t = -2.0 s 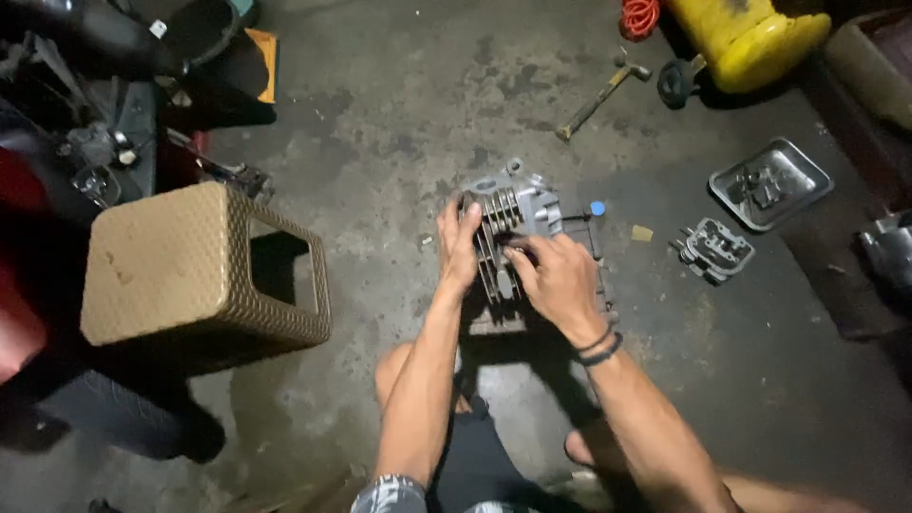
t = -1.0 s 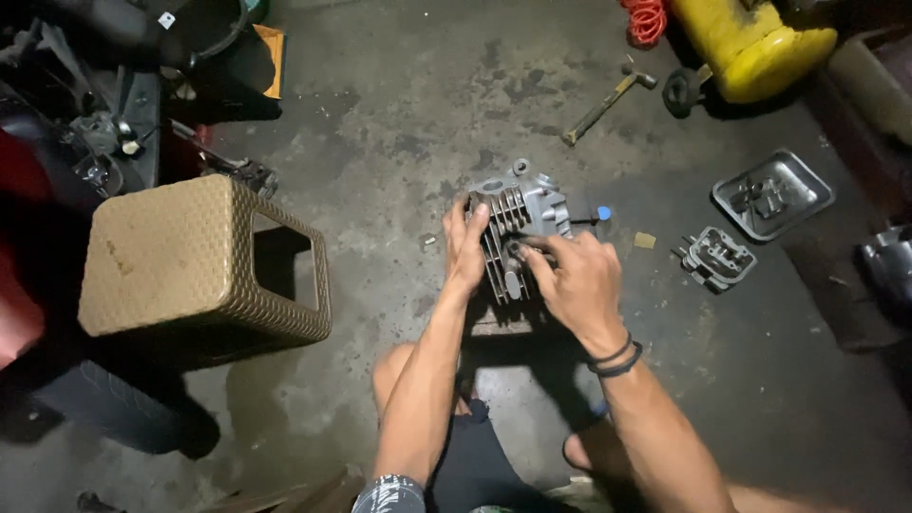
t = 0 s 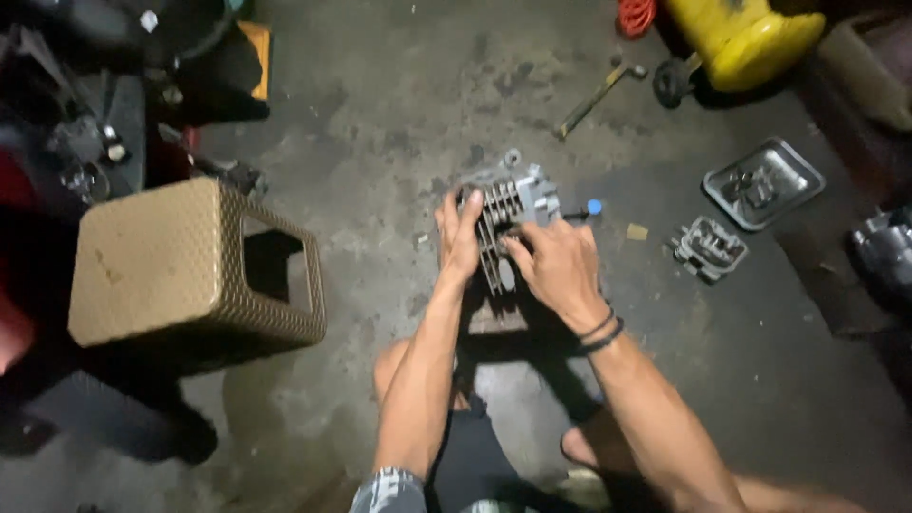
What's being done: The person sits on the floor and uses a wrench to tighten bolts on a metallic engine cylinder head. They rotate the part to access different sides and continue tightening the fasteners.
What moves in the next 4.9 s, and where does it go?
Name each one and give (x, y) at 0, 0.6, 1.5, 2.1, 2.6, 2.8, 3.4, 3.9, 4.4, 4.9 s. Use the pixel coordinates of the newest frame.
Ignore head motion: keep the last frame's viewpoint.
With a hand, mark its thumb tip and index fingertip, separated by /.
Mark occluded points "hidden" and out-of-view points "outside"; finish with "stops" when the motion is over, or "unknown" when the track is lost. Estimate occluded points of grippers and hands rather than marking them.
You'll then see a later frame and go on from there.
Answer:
small metal wrench: (513, 235) (512, 232) (509, 236) (511, 239) (514, 241) (516, 241) (518, 238) (527, 234) stops
left hand: (481, 194)/(456, 189) (484, 195)/(457, 190) (484, 193)/(462, 187) (483, 198)/(465, 189) (482, 197)/(455, 195) (484, 196)/(459, 192) (489, 194)/(459, 192) (500, 189)/(472, 184) (524, 191)/(491, 183) (523, 190)/(489, 186)
right hand: (511, 243)/(519, 238) (512, 240)/(516, 234) (508, 243)/(510, 237) (509, 245)/(514, 242) (518, 249)/(520, 242) (516, 249)/(519, 246) (520, 243)/(534, 245) (535, 236)/(552, 252) (546, 239)/(560, 251) (539, 235)/(547, 241)

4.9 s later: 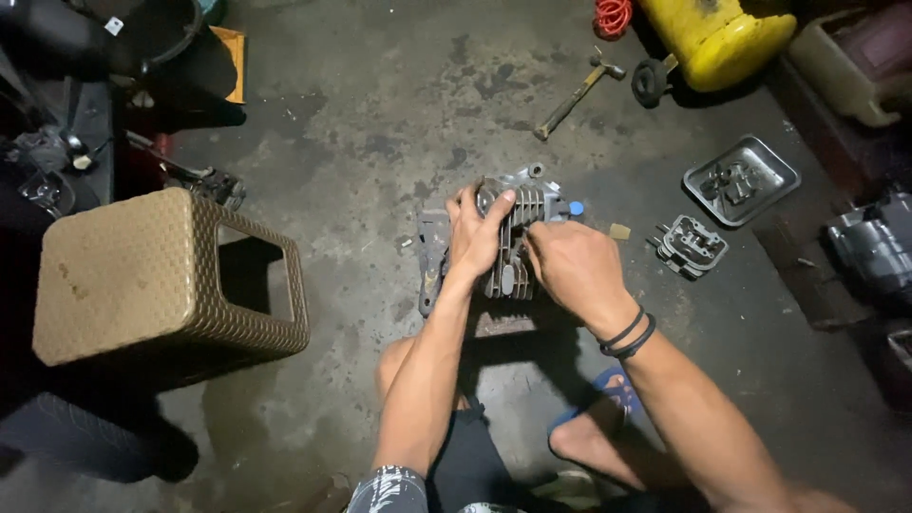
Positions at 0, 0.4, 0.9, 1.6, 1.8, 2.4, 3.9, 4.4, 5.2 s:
right hand: (533, 240)/(541, 245) (537, 255)/(547, 263) (548, 249)/(556, 255) (532, 256)/(545, 258) (534, 253)/(543, 259) (529, 250)/(541, 256) (532, 253)/(551, 263) (532, 245)/(545, 262) (527, 252)/(536, 263)

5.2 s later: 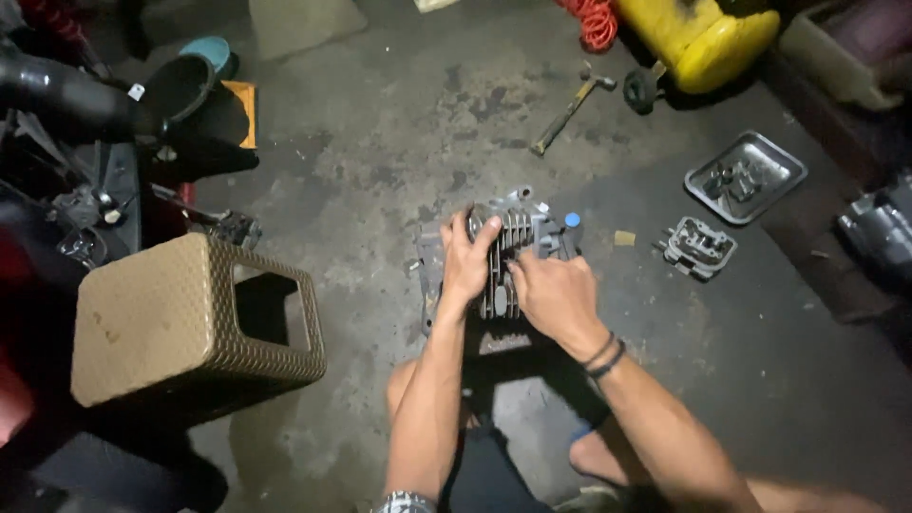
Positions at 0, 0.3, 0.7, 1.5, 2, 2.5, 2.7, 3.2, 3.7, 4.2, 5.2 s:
small metal wrench: (513, 261) (513, 258) (516, 253) (515, 256) (511, 260) (514, 254) (514, 254) (523, 254) (524, 259) (577, 283) (568, 303)
right hand: (517, 265)/(528, 274) (515, 263)/(525, 270) (520, 259)/(529, 266) (514, 262)/(531, 277) (513, 266)/(529, 281) (516, 261)/(531, 276) (514, 260)/(531, 276) (521, 254)/(537, 276) (525, 261)/(541, 279) (592, 288)/(578, 300) (569, 303)/(575, 291)

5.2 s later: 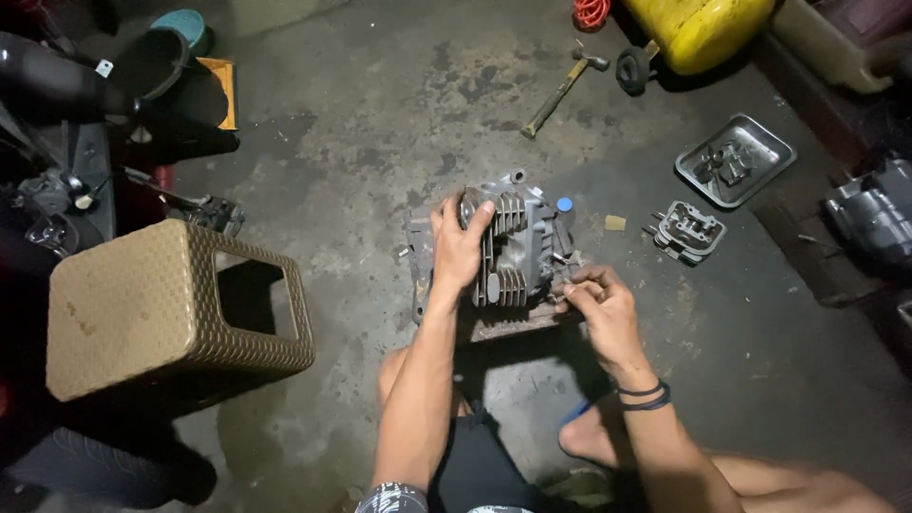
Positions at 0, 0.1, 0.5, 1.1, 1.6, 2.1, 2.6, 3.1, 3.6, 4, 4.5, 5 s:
small metal wrench: (567, 288) (564, 290) (535, 296) (571, 304) (595, 258) (566, 219) (563, 219) (562, 224) (587, 259) (564, 260) stops
right hand: (568, 289)/(574, 276) (563, 292)/(565, 273) (538, 310)/(534, 300) (578, 311)/(571, 298) (580, 255)/(584, 249) (560, 221)/(563, 220) (559, 225)/(560, 222) (560, 233)/(561, 230) (574, 261)/(582, 266) (554, 264)/(559, 265) (554, 271)/(556, 266) (558, 263)/(560, 261)

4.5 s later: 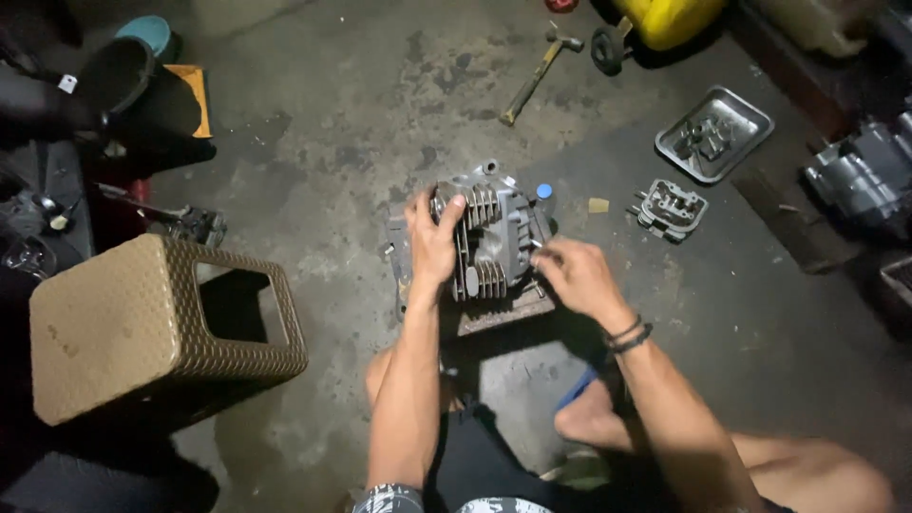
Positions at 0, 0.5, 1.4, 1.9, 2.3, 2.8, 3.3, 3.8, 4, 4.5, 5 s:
small metal wrench: (544, 255) (546, 250) (539, 250) (538, 262) (541, 258) (537, 272) (531, 271) (532, 267) (533, 268) (531, 276) (536, 264)
right hand: (538, 263)/(540, 257) (542, 254)/(544, 252) (533, 257)/(539, 252) (535, 269)/(539, 265) (542, 268)/(543, 262) (530, 277)/(540, 281) (526, 277)/(531, 278) (527, 274)/(533, 273) (529, 275)/(533, 276) (529, 281)/(534, 285) (533, 269)/(539, 269)

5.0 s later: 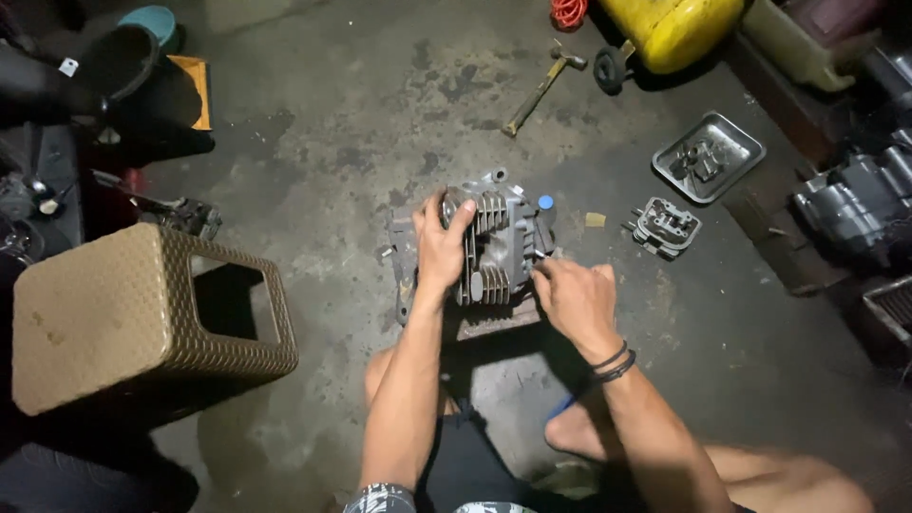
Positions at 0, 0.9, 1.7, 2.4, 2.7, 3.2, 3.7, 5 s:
small metal wrench: (539, 269) (537, 267) (537, 267) (585, 267) (571, 263) (564, 261) (555, 259) (552, 223)
right hand: (536, 274)/(541, 275) (534, 275)/(541, 278) (534, 275)/(541, 275) (581, 263)/(581, 266) (565, 266)/(568, 264) (560, 268)/(569, 262) (547, 259)/(553, 262) (549, 227)/(556, 228)

